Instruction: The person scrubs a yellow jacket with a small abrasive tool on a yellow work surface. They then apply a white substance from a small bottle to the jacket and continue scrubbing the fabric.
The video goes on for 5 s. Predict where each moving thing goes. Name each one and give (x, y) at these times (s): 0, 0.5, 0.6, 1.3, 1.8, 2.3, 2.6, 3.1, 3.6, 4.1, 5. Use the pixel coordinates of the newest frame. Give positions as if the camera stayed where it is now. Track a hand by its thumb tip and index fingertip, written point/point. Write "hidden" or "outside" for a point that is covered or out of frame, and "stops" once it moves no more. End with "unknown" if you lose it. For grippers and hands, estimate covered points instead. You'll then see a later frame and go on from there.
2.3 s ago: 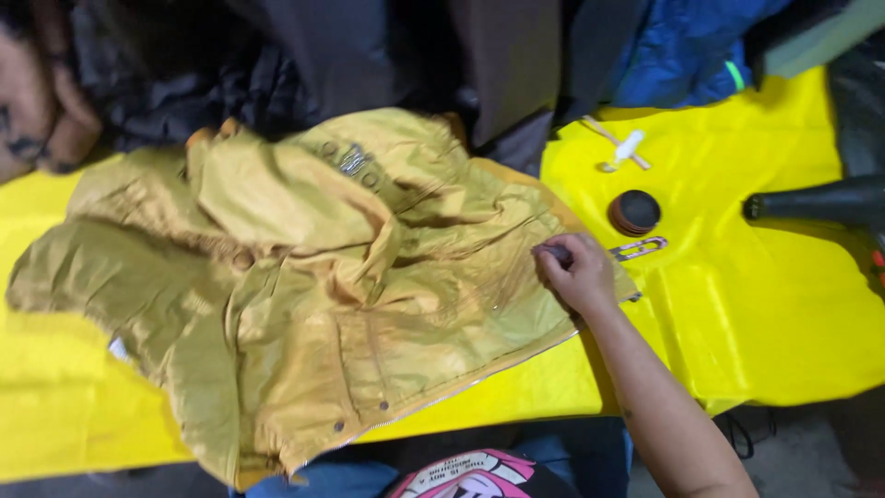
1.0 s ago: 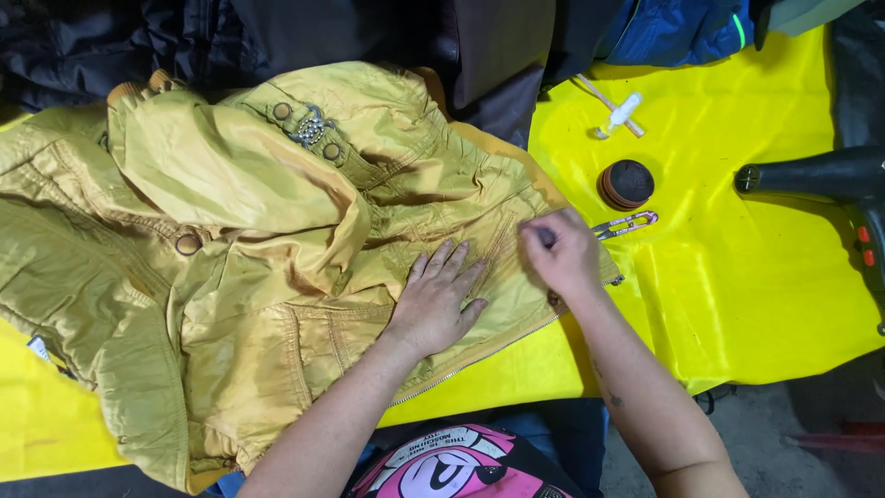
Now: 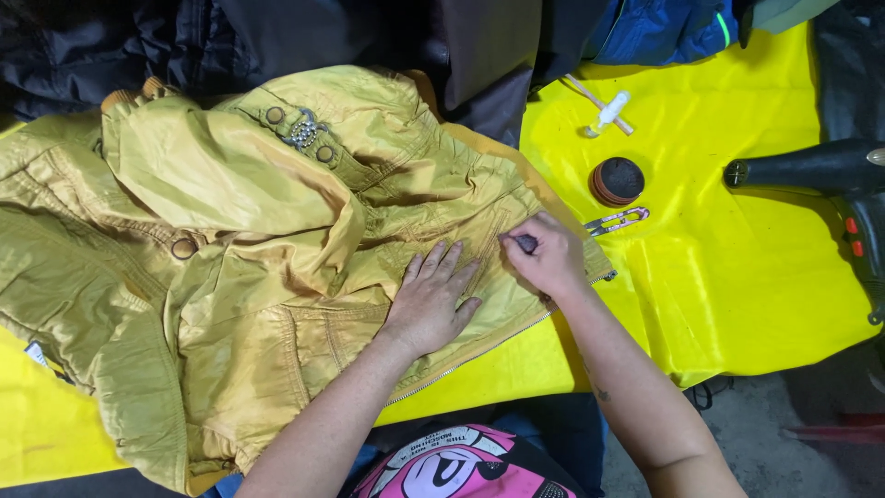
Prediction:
small dark abrasive tool: (526, 243) (527, 238) (534, 231) (543, 231) (549, 223) (541, 232) (547, 222) (543, 227) (536, 234) (522, 243) (520, 240)
right hand: (509, 241)/(513, 233) (508, 238)/(514, 231) (517, 230)/(525, 223) (521, 229)/(527, 222) (529, 223)/(536, 217) (524, 226)/(531, 221) (529, 220)/(534, 216) (523, 224)/(528, 222) (518, 229)/(523, 225) (509, 237)/(513, 233) (506, 237)/(510, 233)

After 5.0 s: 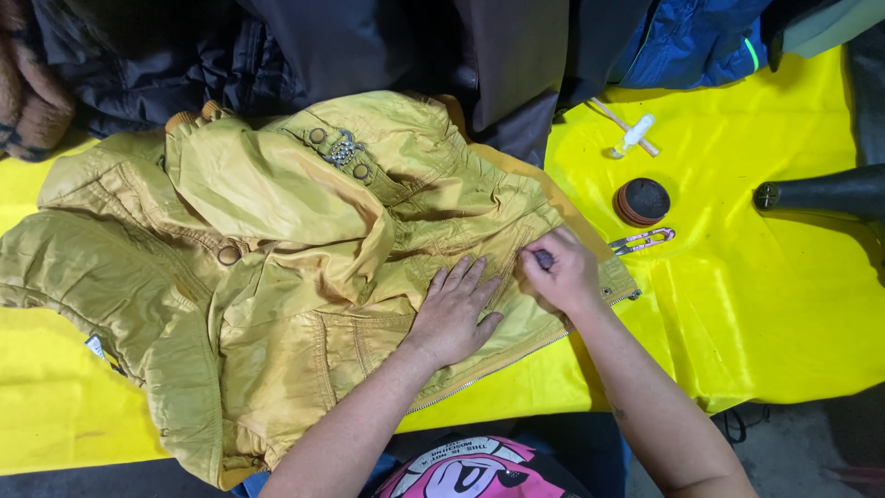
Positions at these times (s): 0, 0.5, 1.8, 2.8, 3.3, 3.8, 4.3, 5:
small dark abrasive tool: (542, 257) (537, 260) (535, 266) (560, 249) (563, 249) (545, 259) (534, 265) (560, 246)
right hand: (528, 254)/(532, 250) (522, 258)/(527, 255) (522, 263)/(527, 258) (542, 247)/(547, 245) (545, 247)/(550, 245) (531, 255)/(533, 253) (521, 261)/(525, 257) (541, 247)/(546, 244)

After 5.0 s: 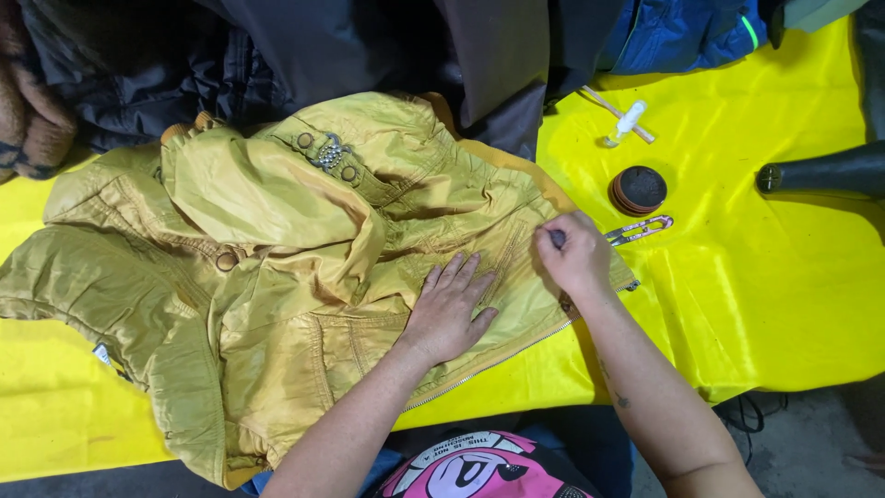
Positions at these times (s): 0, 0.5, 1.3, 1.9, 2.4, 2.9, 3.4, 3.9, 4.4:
small dark abrasive tool: (556, 238) (547, 247) (564, 235) (548, 246) (531, 235) (534, 228) (524, 234) (530, 226) (539, 229)
right hand: (537, 239)/(542, 236) (534, 240)/(537, 238) (544, 235)/(548, 231) (529, 247)/(533, 242) (516, 239)/(520, 235) (518, 233)/(521, 229) (510, 238)/(514, 235) (516, 231)/(519, 228) (522, 233)/(523, 230)

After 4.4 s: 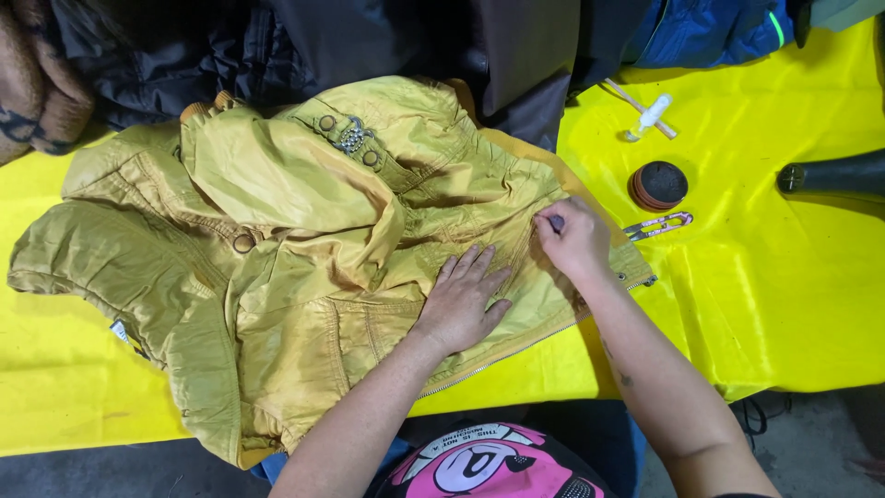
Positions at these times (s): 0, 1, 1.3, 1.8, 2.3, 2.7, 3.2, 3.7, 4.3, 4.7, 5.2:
small dark abrasive tool: (555, 221) (550, 237) (550, 223) (553, 222) (552, 229) (552, 228) (572, 230) (585, 228) (567, 237) (589, 228) (538, 254)
right hand: (537, 224)/(539, 221) (534, 237)/(536, 231) (536, 229)/(536, 221) (540, 223)/(541, 218) (537, 234)/(536, 229) (539, 229)/(540, 224) (557, 228)/(559, 224) (571, 227)/(574, 223) (555, 231)/(557, 226) (571, 227)/(574, 220) (519, 258)/(521, 251)

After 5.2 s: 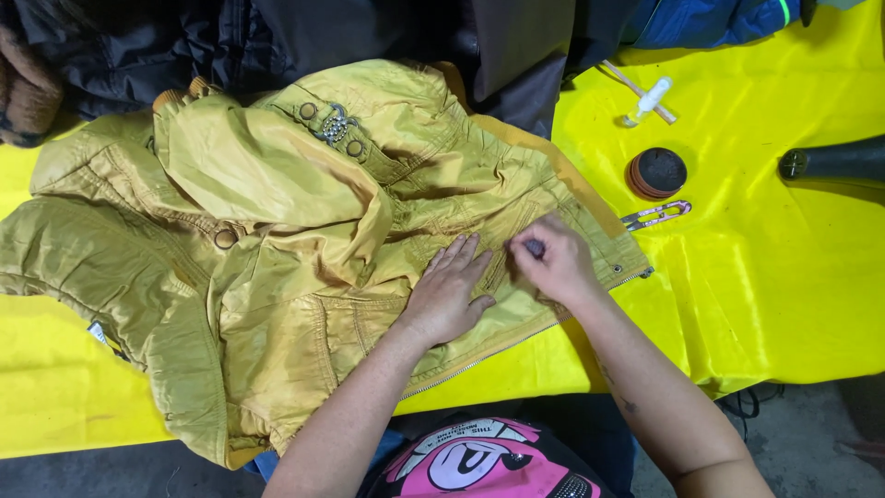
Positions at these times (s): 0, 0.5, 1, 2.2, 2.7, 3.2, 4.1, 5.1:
small dark abrasive tool: (532, 248) (517, 276) (520, 264) (521, 263) (530, 246) (533, 232) (520, 247) (537, 240)
right hand: (513, 251)/(514, 245) (501, 277)/(501, 271) (503, 268)/(504, 260) (508, 269)/(506, 260) (512, 256)/(512, 247) (517, 237)/(520, 230) (503, 251)/(505, 243) (515, 242)/(519, 238)

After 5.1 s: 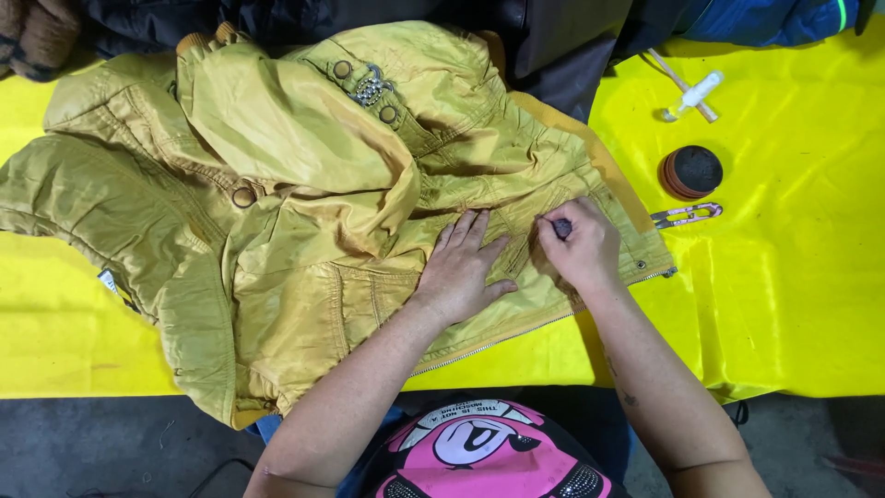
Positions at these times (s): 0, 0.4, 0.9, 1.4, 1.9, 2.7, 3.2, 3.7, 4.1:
small dark abrasive tool: (561, 228) (567, 226) (523, 242) (535, 236) (530, 234) (546, 231) (544, 232) (547, 234) (729, 155)
left hand: (515, 289)/(504, 241) (495, 281)/(489, 250) (469, 291)/(464, 255) stops
right hand: (538, 229)/(543, 225) (545, 222)/(552, 216) (505, 249)/(507, 243) (517, 238)/(520, 234) (512, 238)/(516, 233) (528, 236)/(530, 229) (526, 232)/(529, 227) (536, 235)/(536, 225) (710, 155)/(716, 152)

